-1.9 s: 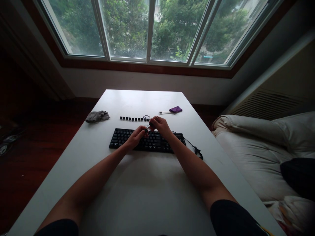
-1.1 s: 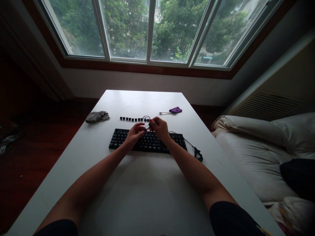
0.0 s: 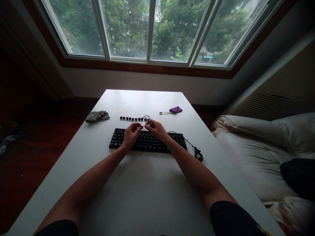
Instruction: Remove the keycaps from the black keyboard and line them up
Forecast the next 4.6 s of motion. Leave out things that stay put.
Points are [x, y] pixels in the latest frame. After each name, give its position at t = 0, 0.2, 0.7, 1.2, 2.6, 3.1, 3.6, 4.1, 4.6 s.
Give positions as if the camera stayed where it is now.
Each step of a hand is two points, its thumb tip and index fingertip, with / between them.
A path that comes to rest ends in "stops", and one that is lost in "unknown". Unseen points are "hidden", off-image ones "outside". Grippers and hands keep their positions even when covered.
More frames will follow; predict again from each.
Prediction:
wire keycap puller: [148, 123] [148, 123] [158, 115] [154, 116] [174, 132] [171, 131] [171, 131] [171, 132] [173, 136]
black keycap: [142, 127] [142, 128] [152, 119] [150, 119] [152, 121] stops
left hand: [142, 128]/[141, 125] [142, 128]/[141, 128] [150, 141]/[151, 135] [154, 150]/[155, 139] [153, 151]/[152, 137] [153, 150]/[153, 137] [153, 150]/[152, 137] [152, 151]/[152, 138] [151, 153]/[152, 140]
right hand: [146, 126]/[147, 127] [144, 128]/[145, 128] [153, 119]/[155, 120] [152, 119]/[152, 119] [173, 132]/[168, 131] [169, 132]/[168, 130] [168, 132]/[166, 130] [170, 133]/[167, 132] [171, 137]/[167, 135]

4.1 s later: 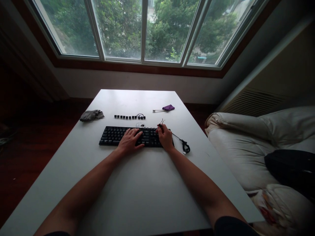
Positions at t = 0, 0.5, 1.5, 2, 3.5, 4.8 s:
wire keycap puller: [161, 127] [162, 130] [154, 119] [149, 118] [144, 121] [145, 121]
left hand: [143, 144]/[144, 132] [143, 146]/[144, 134] [149, 145]/[147, 132] [150, 143]/[148, 131] [140, 130]/[140, 128] [138, 130]/[139, 125]
right hand: [159, 128]/[158, 127] [159, 130]/[157, 129] [153, 120]/[152, 119] [148, 118]/[147, 118] [145, 121]/[145, 121] [144, 123]/[145, 122]

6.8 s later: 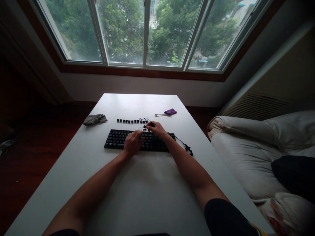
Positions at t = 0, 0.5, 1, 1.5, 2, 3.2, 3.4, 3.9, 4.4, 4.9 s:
wire keycap puller: [150, 124] [152, 118] [151, 118] [152, 118] [151, 117] [153, 122] [152, 123] [154, 129] [153, 125] [158, 120]
black keycap: [145, 127] [149, 120] stops
left hand: [143, 138]/[144, 134] [150, 149]/[153, 142] [149, 148]/[153, 141] [150, 150]/[152, 139] [150, 150]/[152, 137] [151, 150]/[153, 137] [151, 150]/[152, 137] [152, 150]/[153, 138] [151, 149]/[151, 136] [151, 147]/[151, 136]
right hand: [146, 126]/[147, 127] [150, 121]/[151, 120] [149, 120]/[150, 120] [150, 121]/[150, 119] [149, 120]/[150, 118] [153, 121]/[152, 121] [151, 123]/[151, 122] [154, 131]/[152, 130] [153, 128]/[151, 127] [158, 121]/[158, 121]

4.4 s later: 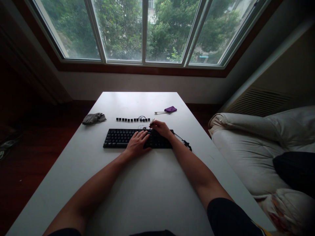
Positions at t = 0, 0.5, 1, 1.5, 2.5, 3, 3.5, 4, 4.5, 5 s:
wire keycap puller: [152, 124] [157, 118] [149, 124] [147, 125] [147, 125] [148, 125] [151, 124] [151, 125] [148, 128] [153, 118]
black keycap: [150, 130] [151, 125] [144, 131] [142, 132] [142, 131] [142, 131] [140, 131] [140, 131] [141, 131] [150, 120]
left hand: [151, 148]/[151, 135] [151, 146]/[150, 135] [144, 135]/[144, 132] [143, 135]/[140, 132] [143, 134]/[142, 128] [142, 134]/[143, 129] [141, 132]/[141, 131] [140, 133]/[140, 131] [141, 134]/[142, 129] [142, 137]/[145, 133]
right hand: [152, 126]/[151, 126] [157, 120]/[157, 119] [148, 128]/[148, 125] [144, 129]/[146, 127] [147, 126]/[148, 126] [147, 126]/[149, 125] [150, 124]/[153, 124] [151, 126]/[150, 126] [143, 132]/[143, 131] [149, 122]/[150, 122]

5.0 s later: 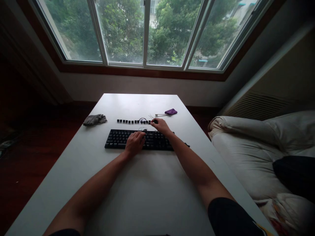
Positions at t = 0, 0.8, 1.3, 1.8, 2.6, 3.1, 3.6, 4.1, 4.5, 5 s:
wire keycap puller: [155, 121] [155, 118] [157, 116] [157, 122] [154, 124] [157, 124] [155, 125] [156, 122] [150, 124] [150, 125]
black keycap: hidden hidden hidden hidden hidden hidden hidden [151, 129] [145, 131] [144, 131]
left hand: [144, 139]/[146, 135] [148, 144]/[150, 141] [150, 148]/[152, 141] [152, 150]/[155, 143] [152, 151]/[155, 143] [152, 150]/[154, 143] [152, 150]/[154, 143] [151, 149]/[154, 142] [143, 135]/[143, 133] [143, 134]/[143, 133]
right hand: [151, 124]/[151, 124] [153, 121]/[154, 121] [156, 117]/[155, 120] [156, 121]/[155, 121] [152, 125]/[153, 125] [155, 129]/[154, 128] [153, 129]/[153, 127] [155, 124]/[155, 123] [149, 127]/[150, 125] [147, 129]/[149, 126]

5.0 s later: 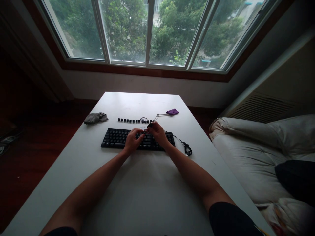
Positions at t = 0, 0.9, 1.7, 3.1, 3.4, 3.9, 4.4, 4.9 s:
wire keycap puller: [151, 125] [151, 126] [151, 126] [154, 127] [154, 127] [154, 126] [165, 118] [161, 117]
black keycap: [145, 131] [144, 131] [145, 131] [142, 130] [143, 130] [143, 131] [159, 120] [157, 121]
left hand: [143, 134]/[144, 133] [143, 133]/[142, 131] [144, 135]/[143, 130] [143, 131]/[142, 130] [143, 132]/[142, 131] [143, 133]/[142, 132] [152, 146]/[154, 142] [152, 148]/[154, 142]
right hand: [148, 128]/[150, 126] [148, 128]/[150, 128] [149, 128]/[151, 129] [146, 132]/[146, 131] [146, 131]/[146, 131] [146, 132]/[146, 132] [160, 120]/[161, 120] [157, 121]/[158, 121]

